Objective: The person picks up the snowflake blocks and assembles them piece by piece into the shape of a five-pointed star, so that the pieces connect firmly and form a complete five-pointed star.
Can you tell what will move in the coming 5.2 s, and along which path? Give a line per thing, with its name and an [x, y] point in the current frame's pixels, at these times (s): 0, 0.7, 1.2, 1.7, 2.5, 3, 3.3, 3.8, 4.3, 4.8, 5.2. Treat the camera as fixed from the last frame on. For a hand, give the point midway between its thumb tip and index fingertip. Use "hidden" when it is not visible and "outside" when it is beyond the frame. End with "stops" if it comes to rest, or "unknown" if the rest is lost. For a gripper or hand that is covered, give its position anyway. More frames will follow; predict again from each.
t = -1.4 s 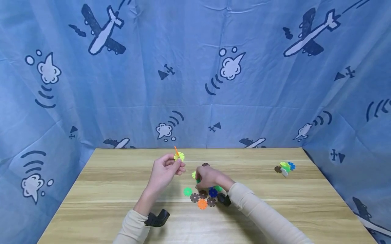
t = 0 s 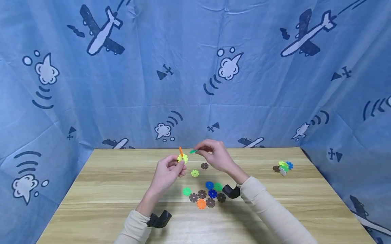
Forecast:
joined yellow and orange snowflake blocks: [182, 157] [186, 161] [186, 162] [185, 166] [186, 171] [194, 164] [215, 152] [248, 152] [267, 170] [271, 170] [272, 171]
dark green snowflake block: [193, 151] [193, 158] [193, 161] [191, 166] [190, 172] [200, 166] [221, 153] [252, 155] [271, 171] stops
left hand: [191, 163] [195, 167] [195, 169] [194, 172] [192, 176] [200, 170] [200, 174] [198, 187] [195, 192] [196, 191] [193, 193]
right hand: [201, 152] [201, 156] [202, 158] [200, 163] [199, 171] [207, 167] [227, 156] [260, 154] [280, 175] [282, 175] [269, 165]

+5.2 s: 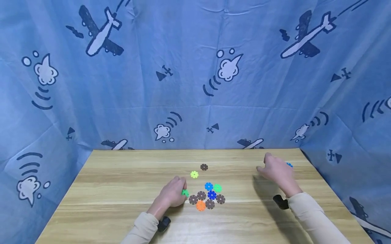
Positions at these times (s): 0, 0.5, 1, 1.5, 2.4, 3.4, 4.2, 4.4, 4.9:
light green snowflake block: [185, 193] [185, 177] [186, 169] [185, 169] [186, 172] stops
light blue snowflake block: [209, 186] [209, 186] [209, 186] [205, 185] [202, 175] [194, 167] [195, 170] [195, 170] [194, 166]
left hand: [192, 195] [194, 177] [194, 168] [194, 169] [196, 170] stops
right hand: [268, 167] [231, 165] [211, 187] [212, 186] [208, 176] [204, 167] [203, 169] [203, 169] [207, 162]

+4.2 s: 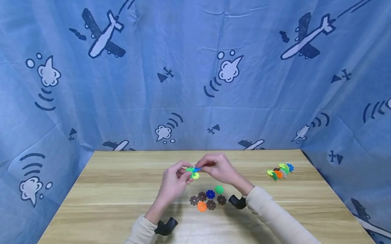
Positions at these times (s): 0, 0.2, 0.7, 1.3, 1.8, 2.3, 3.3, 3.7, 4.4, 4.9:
light green snowflake block: [219, 190] [219, 190] [219, 190] [217, 188] [218, 188] [218, 189] [200, 169] [201, 170] [202, 173] [200, 175]
right hand: [204, 169] [204, 170] [208, 162] [223, 186] [224, 190] [225, 190] [211, 170] [211, 171] [212, 174] [209, 175]

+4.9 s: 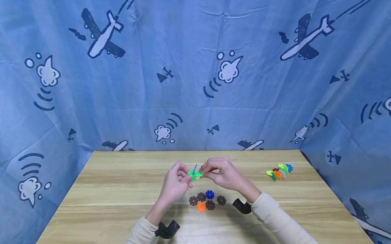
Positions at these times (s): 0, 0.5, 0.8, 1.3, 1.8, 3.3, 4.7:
light green snowflake block: [192, 175] [191, 177] [192, 177] [196, 172] [231, 157] [257, 174] [257, 174]
light blue snowflake block: [195, 169] [194, 172] [195, 171] [200, 167] [236, 153] hidden [263, 171]
light green snowflake block: [199, 175] [197, 178] [198, 177] [203, 172] [237, 157] [263, 177] [264, 176]
brown snowflake block: [193, 201] [193, 201] [193, 201] [193, 201] [193, 201] [191, 201] [186, 171]
left hand: [196, 175] [196, 178] [197, 176] [202, 171] [202, 182] [199, 203] [195, 173]
right hand: [208, 175] [207, 177] [207, 177] [212, 173] [245, 159] [268, 170] [211, 159]

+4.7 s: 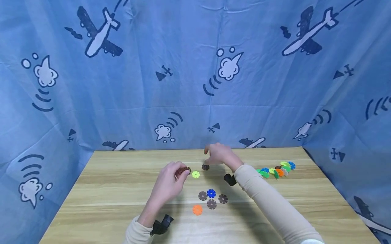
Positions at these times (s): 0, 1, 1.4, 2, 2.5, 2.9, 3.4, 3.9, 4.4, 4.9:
brown snowflake block: [186, 171] [188, 167] [191, 166] [193, 170] [194, 171] [192, 175] [192, 177] [195, 175] [188, 169] [186, 169]
brown snowflake block: [205, 167] [205, 158] [199, 156] [201, 166] [199, 172] [197, 176] [196, 179] [200, 177] [190, 163] [187, 162]
left hand: [195, 172] [196, 170] [199, 169] [203, 174] [203, 176] [198, 179] [201, 181] [205, 179] [194, 173] [192, 174]
right hand: [211, 158] [213, 158] [209, 157] [211, 165] [211, 169] [208, 172] [206, 174] [207, 171] [218, 156] [227, 188]

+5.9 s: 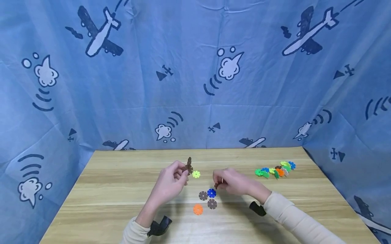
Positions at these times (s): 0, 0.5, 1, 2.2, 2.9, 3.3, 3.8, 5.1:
brown snowflake block: [189, 163] [192, 163] [195, 165] [195, 169] [195, 168] [196, 166] [197, 162] [189, 163]
brown snowflake block: [217, 185] [203, 167] [199, 169] [199, 174] [199, 173] [200, 172] [199, 169] [190, 169]
right hand: [224, 186] [212, 167] [208, 169] [208, 175] [206, 174] [208, 172] [207, 171] [216, 192]

